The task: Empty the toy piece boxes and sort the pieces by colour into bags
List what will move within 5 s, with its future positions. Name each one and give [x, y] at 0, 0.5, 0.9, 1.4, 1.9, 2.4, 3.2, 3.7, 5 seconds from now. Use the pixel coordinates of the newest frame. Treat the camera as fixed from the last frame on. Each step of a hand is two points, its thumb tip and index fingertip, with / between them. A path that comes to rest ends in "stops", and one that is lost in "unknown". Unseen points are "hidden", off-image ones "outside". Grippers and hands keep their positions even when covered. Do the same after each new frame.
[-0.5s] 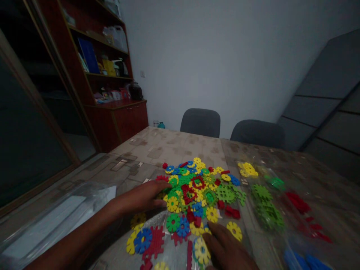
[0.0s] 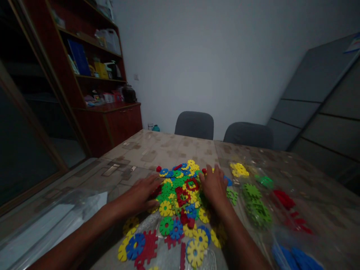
pile of mixed-colour toy pieces: [180, 204] [179, 210] [176, 209] [174, 215] [177, 216] [170, 215] stops
left hand: [156, 203]/[166, 181] [163, 209]/[172, 187] [162, 210]/[172, 187] [159, 213]/[170, 191] [165, 214]/[178, 201] [157, 216]/[164, 207] [159, 201]/[165, 205] [159, 205]/[161, 206] [164, 197]/[164, 197]
right hand: [201, 174]/[206, 169] [198, 179]/[201, 177] [186, 165]/[188, 160] [190, 183]/[187, 183] [207, 204]/[199, 205] [196, 207]/[194, 209] [186, 192]/[180, 191] [182, 199]/[178, 192] [175, 194]/[174, 190]

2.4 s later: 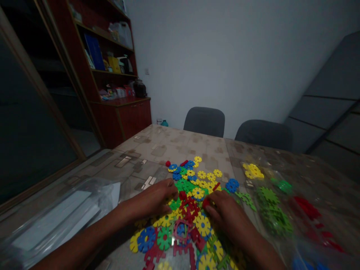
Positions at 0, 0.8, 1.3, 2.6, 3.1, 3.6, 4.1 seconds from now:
bunch of green snowflake pieces: hidden hidden hidden [184, 191] [184, 193] [178, 183] [179, 185]
left hand: [167, 210]/[174, 203] [170, 196]/[175, 201] [170, 200]/[172, 202] [175, 193]/[174, 193] [174, 203]/[176, 196] [169, 184]/[172, 181] [168, 186]/[174, 181]
right hand: [207, 206]/[205, 208] [196, 189]/[191, 188] [192, 196]/[188, 189] [186, 191]/[185, 187] [184, 196]/[183, 193] [188, 189]/[186, 188] [188, 190]/[190, 187]

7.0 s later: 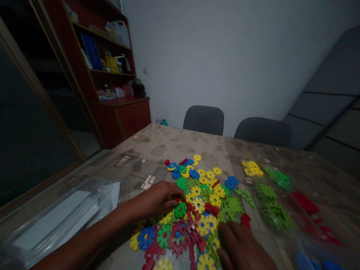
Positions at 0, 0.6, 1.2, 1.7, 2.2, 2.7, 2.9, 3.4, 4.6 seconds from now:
bunch of red toy pieces: hidden hidden [187, 211] [188, 223] [190, 239] [315, 189] [304, 200] hidden hidden
left hand: [179, 203]/[186, 204] [178, 211]/[187, 211] [172, 207]/[179, 208] [170, 209]/[182, 207] [172, 209]/[181, 205] [174, 208]/[183, 205] [174, 208]/[182, 205] [163, 214]/[171, 198] [175, 217]/[189, 208]
right hand: [223, 251]/[213, 231] [209, 225]/[205, 225] [187, 232]/[182, 223] [162, 264]/[167, 236] [193, 250]/[186, 238] [322, 182]/[310, 188] [311, 187]/[313, 194] [247, 238]/[235, 219] [206, 221]/[203, 213]

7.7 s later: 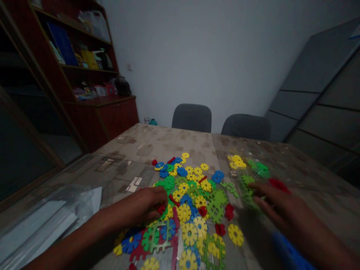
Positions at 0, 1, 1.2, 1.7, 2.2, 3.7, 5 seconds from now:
bunch of green snowflake pieces: hidden hidden hidden hidden [171, 188] [201, 190] [182, 189]
right hand: [254, 201]/[245, 193] [193, 223]/[181, 203] [189, 210]/[185, 209] [166, 191]/[167, 179] [177, 192]/[176, 192] [202, 191]/[199, 189] [186, 191]/[184, 186]

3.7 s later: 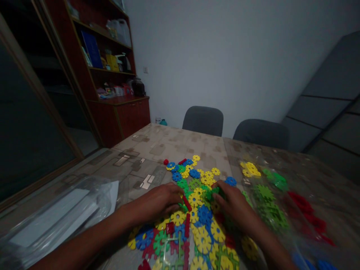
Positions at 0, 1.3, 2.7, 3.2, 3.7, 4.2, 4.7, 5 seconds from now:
bunch of green snowflake pieces: [211, 194] [193, 191] [277, 177] hidden hidden hidden hidden hidden
left hand: [182, 209]/[184, 213] [176, 197]/[179, 196] [177, 192]/[181, 192] [161, 214]/[170, 201] [165, 199]/[173, 199] [167, 196]/[181, 184] [169, 198]/[181, 193] [169, 197]/[172, 194]
right hand: [215, 196]/[211, 194] [199, 194]/[197, 188] [285, 158]/[281, 159] [191, 254]/[181, 241] [199, 232]/[186, 228] [193, 211]/[186, 211] [192, 203]/[188, 193] [195, 199]/[192, 197]

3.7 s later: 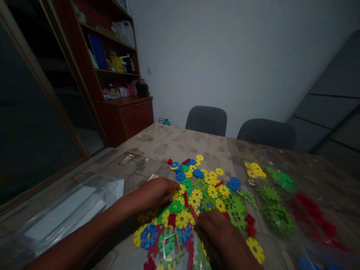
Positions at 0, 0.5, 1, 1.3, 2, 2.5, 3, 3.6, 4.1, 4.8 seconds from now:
bunch of yellow snowflake pieces: hidden hidden hidden hidden hidden hidden hidden [189, 211] [201, 201] [192, 193]
left hand: [169, 198]/[178, 198] [171, 196]/[185, 183] [173, 198]/[185, 192] [173, 196]/[177, 193] [175, 190]/[175, 192] [176, 190]/[177, 195] [174, 194]/[175, 197] [174, 192]/[174, 194] [176, 193]/[175, 194] [188, 195]/[181, 189]
right hand: [204, 232]/[191, 227] [197, 211]/[190, 210] [196, 203]/[192, 193] [199, 199]/[196, 197] [190, 230]/[184, 212] [198, 204]/[198, 213] [180, 238]/[179, 223] [192, 212]/[193, 214] [200, 202]/[203, 204] [193, 193]/[196, 191]

